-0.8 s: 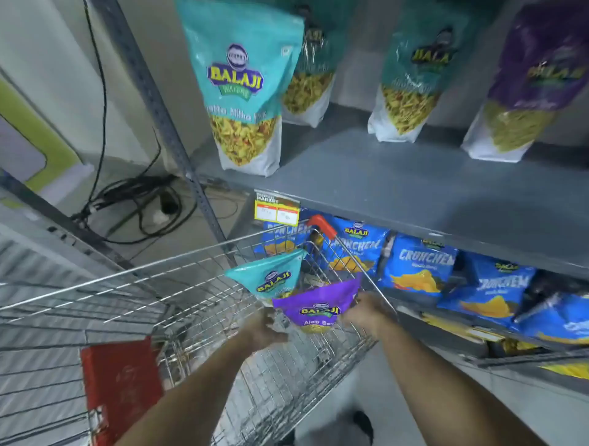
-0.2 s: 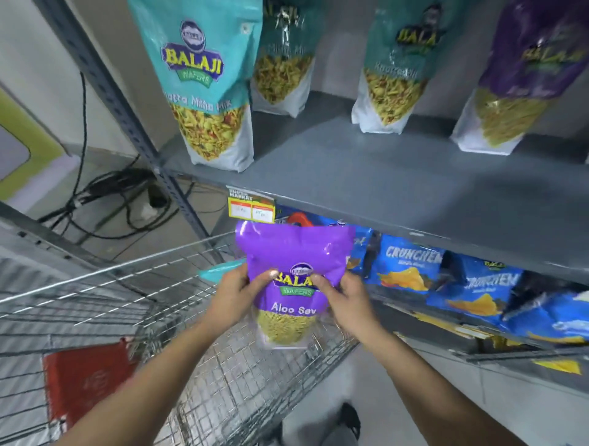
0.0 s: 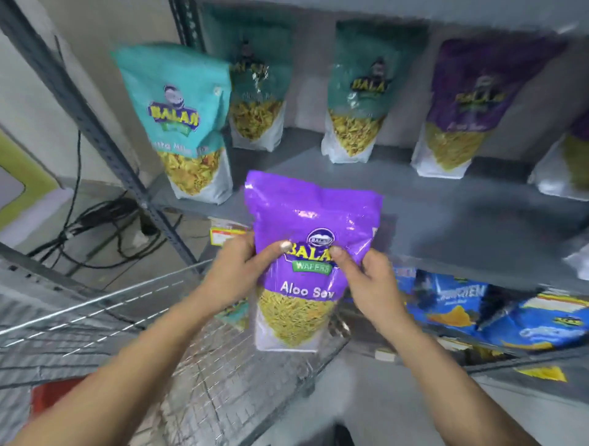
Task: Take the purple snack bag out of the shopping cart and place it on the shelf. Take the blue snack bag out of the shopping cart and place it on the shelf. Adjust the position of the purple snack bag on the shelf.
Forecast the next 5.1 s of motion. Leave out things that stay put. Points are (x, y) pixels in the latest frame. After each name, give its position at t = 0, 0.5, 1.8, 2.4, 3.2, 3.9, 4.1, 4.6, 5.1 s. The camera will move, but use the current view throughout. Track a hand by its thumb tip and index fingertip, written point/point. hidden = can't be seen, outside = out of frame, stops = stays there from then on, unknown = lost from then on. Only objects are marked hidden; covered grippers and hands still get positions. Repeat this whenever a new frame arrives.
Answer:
purple Balaji Aloo Sev snack bag: (306, 262) (479, 179) hidden (517, 173) stops
teal-blue Balaji Khatta Mitha snack bag: (236, 313) hidden (234, 300) (227, 280) (345, 141) (345, 131) (340, 136) (331, 144) (331, 144)
left hand: (286, 243)/(285, 253) (510, 129)/(485, 138) (224, 326)/(215, 311) (216, 266)/(219, 258) (334, 125)/(329, 117) (322, 195)/(312, 166) (319, 201)/(311, 171) (308, 200)/(282, 160) (444, 216)/(432, 202)
right hand: (331, 250)/(326, 255) (576, 141)/(561, 145) (250, 308)/(254, 291) (246, 268)/(244, 262) (361, 128)/(364, 130) (341, 202)/(359, 174) (325, 211)/(346, 182) (330, 217)/(363, 179) (500, 230)/(541, 219)

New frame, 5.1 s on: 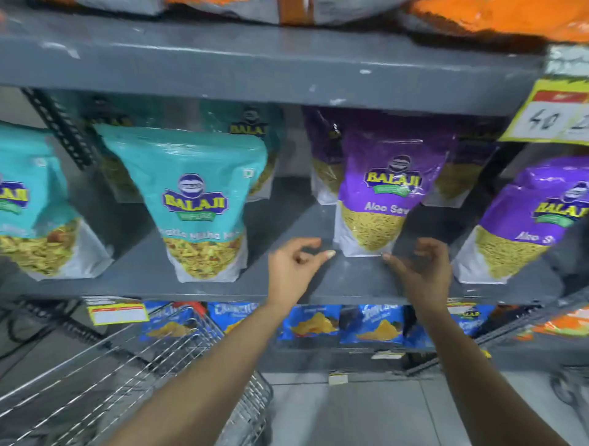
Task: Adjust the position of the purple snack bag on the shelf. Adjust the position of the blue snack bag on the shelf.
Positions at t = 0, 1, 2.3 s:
purple Balaji Aloo Sev snack bag: (387, 191) (380, 212) (375, 212)
left hand: (331, 254)/(320, 241) (361, 281)/(342, 252) (352, 280)/(333, 252)
right hand: (384, 257)/(412, 242) (370, 279)/(389, 246) (375, 282)/(388, 251)

